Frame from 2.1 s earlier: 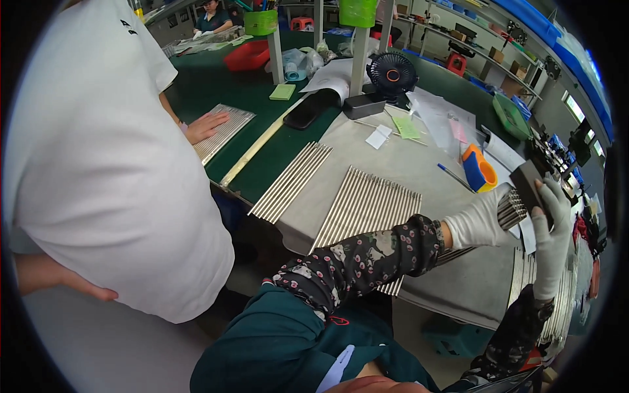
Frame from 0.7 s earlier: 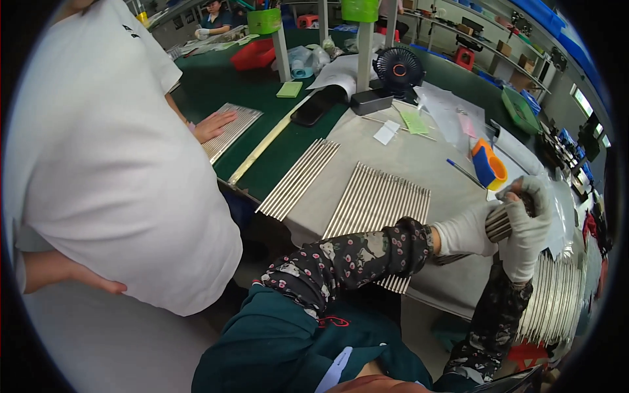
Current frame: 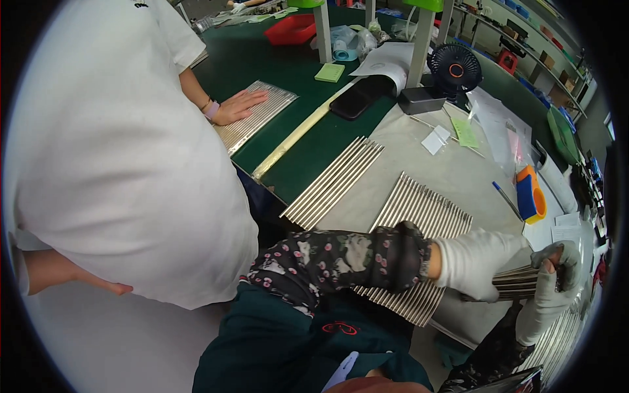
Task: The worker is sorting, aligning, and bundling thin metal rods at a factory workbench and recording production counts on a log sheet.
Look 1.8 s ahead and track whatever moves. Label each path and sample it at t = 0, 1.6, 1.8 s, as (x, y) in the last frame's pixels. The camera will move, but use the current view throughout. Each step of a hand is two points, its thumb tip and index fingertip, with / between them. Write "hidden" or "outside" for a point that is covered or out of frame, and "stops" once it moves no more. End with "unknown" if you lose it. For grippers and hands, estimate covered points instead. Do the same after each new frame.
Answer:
left hand: (493, 287)/(511, 248) (230, 190)/(222, 141) (232, 235)/(233, 191)
right hand: (547, 261)/(553, 259) (553, 265)/(560, 254) (557, 259)/(565, 245)

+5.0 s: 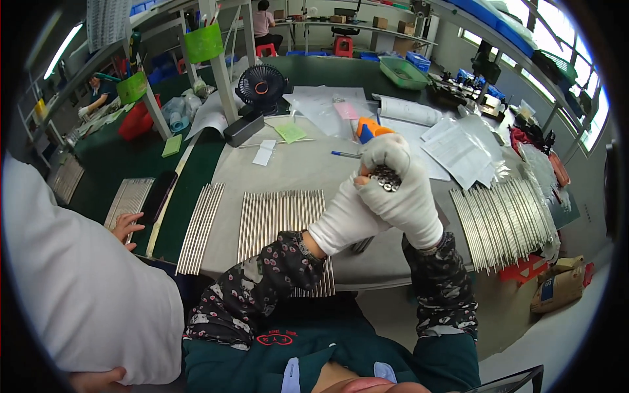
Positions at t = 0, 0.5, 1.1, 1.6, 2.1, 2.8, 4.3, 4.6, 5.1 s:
bundle of thin metal rods: (374, 208) (373, 197) (374, 196) (378, 197) (376, 202) (375, 207) (380, 208) (371, 224) (378, 208)
dark brown rectangular block: (437, 214) (425, 206) (405, 134) (411, 224) stops
left hand: (399, 209)/(398, 170) (396, 195)/(391, 169) (397, 193)/(393, 166) (403, 194)/(399, 166) (411, 192)/(407, 160) (412, 184)/(409, 182) (367, 223)/(366, 190) (401, 225)/(391, 177) (417, 208)/(411, 182)
right hand: (360, 184)/(370, 167) (415, 210)/(436, 180) (412, 152)/(402, 127) (411, 196)/(419, 162) (420, 150)/(395, 123) (379, 161)/(362, 150) (398, 169)/(389, 162) (390, 175)/(382, 167) (383, 166)/(374, 149)

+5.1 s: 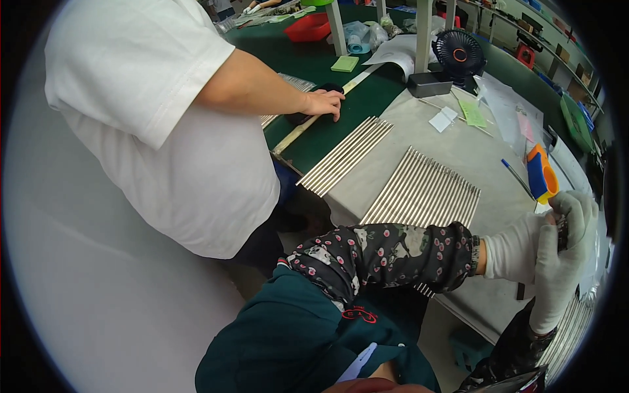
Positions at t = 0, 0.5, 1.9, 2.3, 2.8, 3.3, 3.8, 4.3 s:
bundle of thin metal rods: (521, 253) (505, 259) (514, 247) (526, 242) (537, 255) (521, 266) (527, 237) (530, 242)
dark brown rectangular block: (525, 290) (525, 290) (584, 225) (537, 282) (558, 309) (558, 309) (558, 309) (588, 262)
left hand: (541, 276)/(551, 248) (555, 273)/(563, 253) (555, 227)/(558, 200) (551, 248)/(559, 226) (484, 257)/(479, 243) (546, 281)/(552, 256) (541, 253)/(554, 224) (542, 259)/(556, 231)
right hand: (555, 221)/(560, 200) (522, 227)/(548, 189) (563, 249)/(577, 208) (528, 271)/(549, 254) (539, 234)/(557, 218) (428, 305)/(434, 302) (492, 284)/(497, 273) (571, 264)/(587, 249)

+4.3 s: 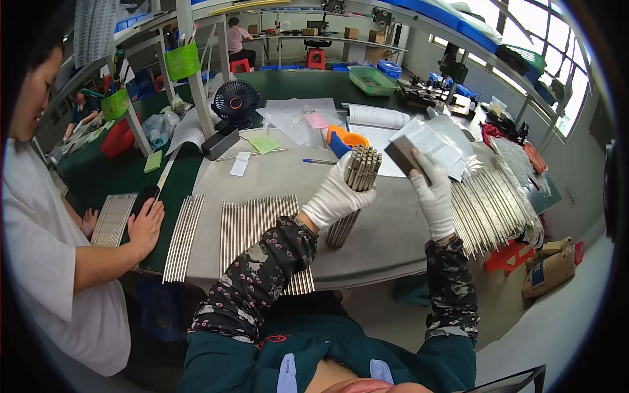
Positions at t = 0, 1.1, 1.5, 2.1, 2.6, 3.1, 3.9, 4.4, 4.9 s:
dark brown rectangular block: (407, 159) (398, 160) (397, 206) hidden hidden hidden hidden hidden hidden
left hand: (375, 195)/(371, 169) (372, 191)/(369, 167) (370, 193)/(366, 163) (375, 180)/(367, 159) (368, 180)/(364, 158) (364, 177)/(358, 160) (366, 175)/(360, 159) (361, 172)/(358, 160) (358, 174)/(358, 161)
right hand: (411, 173)/(416, 153) (401, 169)/(403, 157) (383, 179)/(384, 160) (367, 170)/(369, 150) (368, 165)/(366, 149) (369, 161)/(369, 153) (366, 161)/(365, 149) (363, 158)/(363, 147) (360, 158)/(356, 142)

